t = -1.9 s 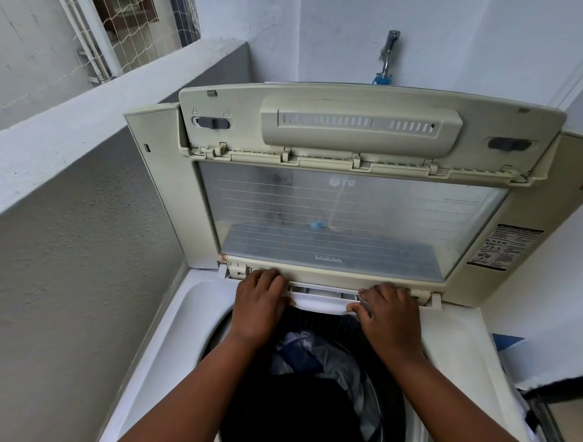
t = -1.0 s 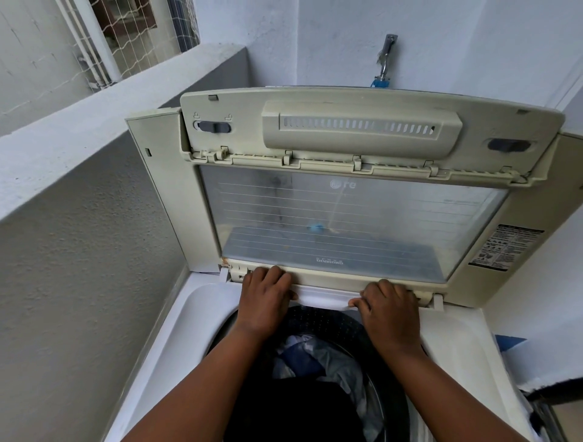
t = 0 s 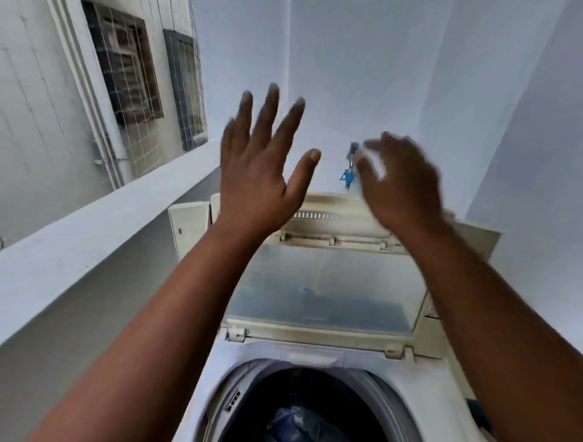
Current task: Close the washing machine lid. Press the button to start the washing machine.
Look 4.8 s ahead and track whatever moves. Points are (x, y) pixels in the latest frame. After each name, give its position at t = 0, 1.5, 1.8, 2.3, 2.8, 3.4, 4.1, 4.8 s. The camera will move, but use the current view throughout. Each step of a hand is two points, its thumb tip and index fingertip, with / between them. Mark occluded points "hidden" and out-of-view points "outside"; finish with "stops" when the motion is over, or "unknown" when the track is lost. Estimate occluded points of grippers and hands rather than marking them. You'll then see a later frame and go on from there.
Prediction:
washing machine lid with glass window: (326, 275) (330, 420) outside outside outside stops
left hand: (310, 158)/(295, 117) outside outside outside outside outside outside outside
right hand: (358, 158)/(362, 156) outside outside outside outside outside outside outside

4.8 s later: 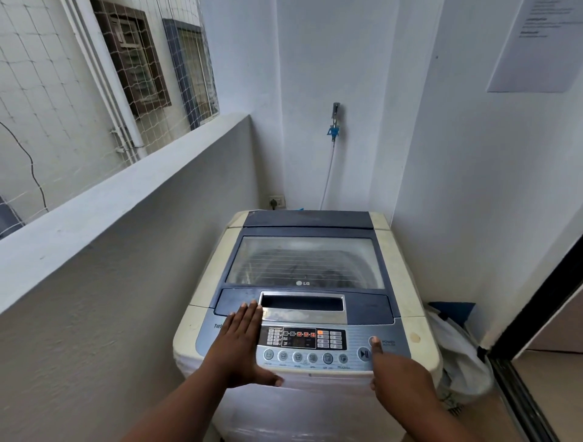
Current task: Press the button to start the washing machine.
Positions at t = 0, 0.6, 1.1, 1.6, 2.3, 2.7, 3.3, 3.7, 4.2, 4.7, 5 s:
left hand: (288, 379)/(254, 300) (280, 377)/(261, 300) (280, 376)/(262, 300) stops
right hand: (379, 369)/(373, 325) (371, 371)/(369, 327) (288, 428)/(281, 368) (265, 416)/(272, 349) (262, 417)/(276, 349) (262, 415)/(276, 348) (257, 414)/(278, 348) (263, 417)/(279, 350) (264, 420)/(279, 351) (257, 417)/(276, 350) (261, 414)/(277, 348)

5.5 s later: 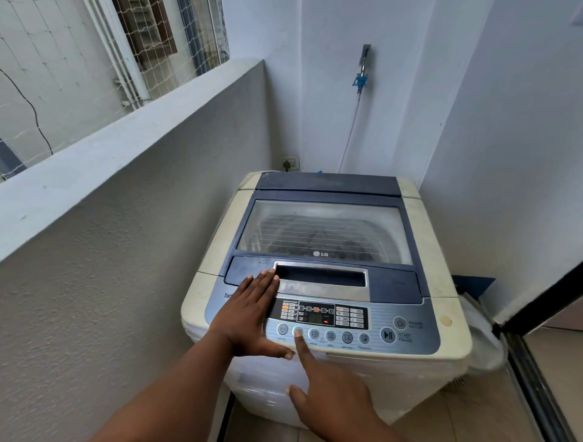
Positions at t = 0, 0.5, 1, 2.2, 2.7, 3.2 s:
right hand: (283, 383)/(293, 322) (354, 372)/(373, 320) (374, 372)/(395, 320) (381, 368)/(393, 319) (379, 373)/(396, 320) (381, 378)/(400, 322)

